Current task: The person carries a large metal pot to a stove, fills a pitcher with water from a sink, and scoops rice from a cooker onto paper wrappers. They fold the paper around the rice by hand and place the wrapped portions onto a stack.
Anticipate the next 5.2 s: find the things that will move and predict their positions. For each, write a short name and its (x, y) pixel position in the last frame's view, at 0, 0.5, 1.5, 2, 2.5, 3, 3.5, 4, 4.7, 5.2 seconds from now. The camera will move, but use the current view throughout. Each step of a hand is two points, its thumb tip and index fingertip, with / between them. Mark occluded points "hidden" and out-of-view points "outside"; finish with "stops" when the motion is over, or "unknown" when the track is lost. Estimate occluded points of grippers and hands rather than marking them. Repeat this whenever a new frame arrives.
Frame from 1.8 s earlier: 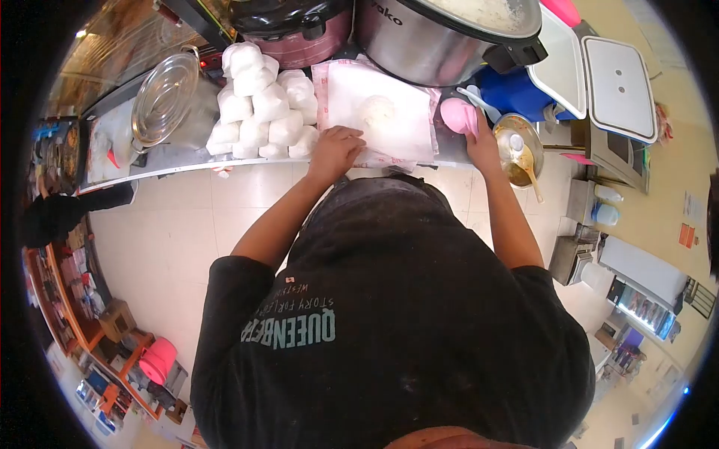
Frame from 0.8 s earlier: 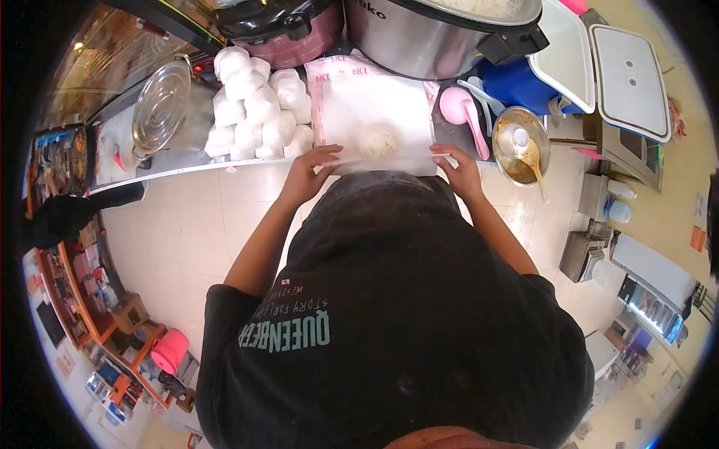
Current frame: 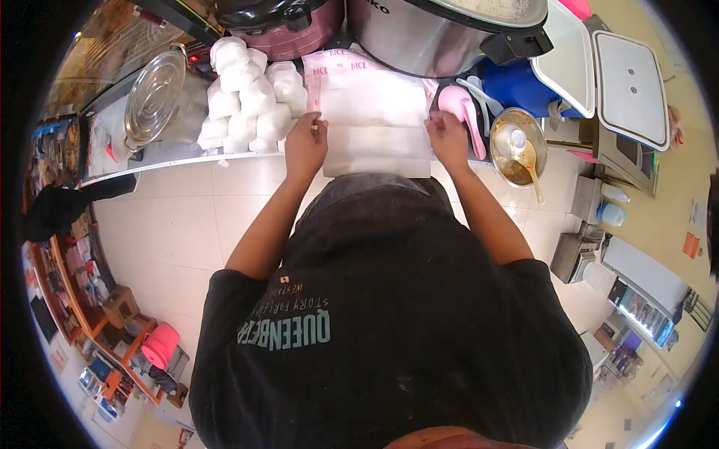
white paper rice wrapper: (377, 147) (376, 139) (380, 146) (391, 148) (382, 156) (375, 144) (378, 130) (379, 137) (385, 118) (311, 150)
left hand: (327, 123)/(323, 118) (348, 108)/(352, 89) (358, 114)/(364, 95) (365, 139)/(381, 121) (359, 167)/(372, 142) (352, 141)/(350, 136) (359, 121)/(366, 112) (356, 133)/(356, 131) (369, 133)/(371, 106) (309, 156)/(316, 126)
right hand: (424, 121)/(429, 118) (408, 108)/(410, 97) (425, 150)/(423, 142) (429, 151)/(428, 144) (408, 165)/(402, 144) (396, 148)/(398, 144) (400, 134)/(394, 120) (399, 144)/(399, 137) (381, 141)/(395, 107) (309, 157)/(300, 127)

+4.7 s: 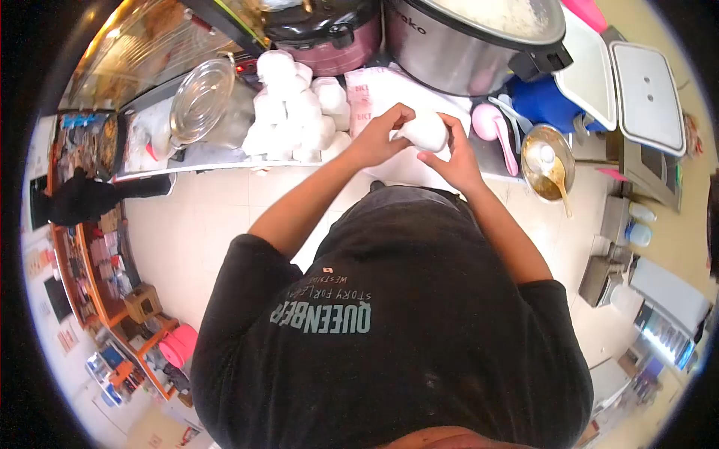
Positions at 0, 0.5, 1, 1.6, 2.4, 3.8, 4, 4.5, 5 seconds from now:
pink plastic rice scoop: (492, 126) (492, 126) (492, 126) (489, 125) outside (482, 28) (488, 31) (520, 5) (414, 128)
white paper rice wrapper: (425, 131) (359, 156) (261, 87) (252, 89) stops
left hand: (409, 145)/(411, 120) (355, 163)/(363, 134) (259, 98)/(248, 75) (390, 153)/(397, 130) (415, 154)/(417, 126) (416, 152)/(418, 126) (416, 151)/(418, 126) (413, 156)/(417, 128) (391, 167)/(396, 149)
right hand: (421, 152)/(434, 121) (356, 162)/(346, 136) (407, 140)/(397, 135) (495, 144)/(505, 119) outside (510, 27)/(501, 22) (515, 29)/(503, 23) (547, 18)/(528, 18) (421, 140)/(422, 107)

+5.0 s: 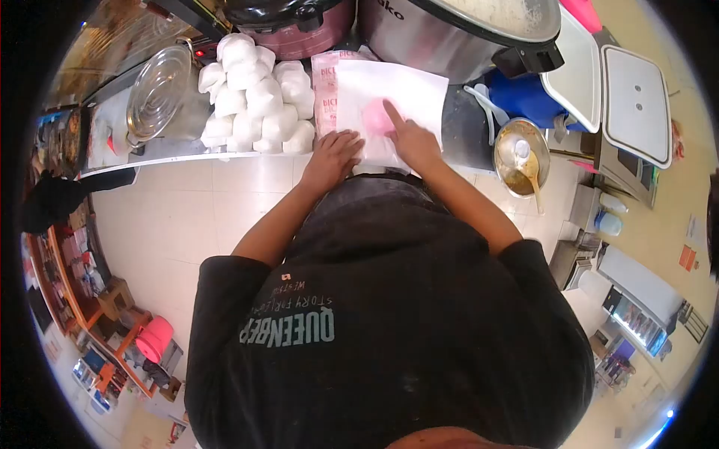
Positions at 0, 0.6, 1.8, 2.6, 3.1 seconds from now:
pink plastic rice scoop: (382, 118) (394, 111) (469, 112) stops
white paper rice wrapper: (389, 112) (389, 112) (388, 117) (389, 150) (390, 136)
left hand: (357, 159)/(362, 140) (357, 157)/(360, 146) (352, 147)/(354, 139) (353, 136)/(343, 149) (370, 112)/(375, 88)
right hand: (389, 131)/(392, 97) (405, 127)/(410, 89) (436, 144)/(436, 140) (434, 146)/(442, 152) (423, 121)/(426, 109)

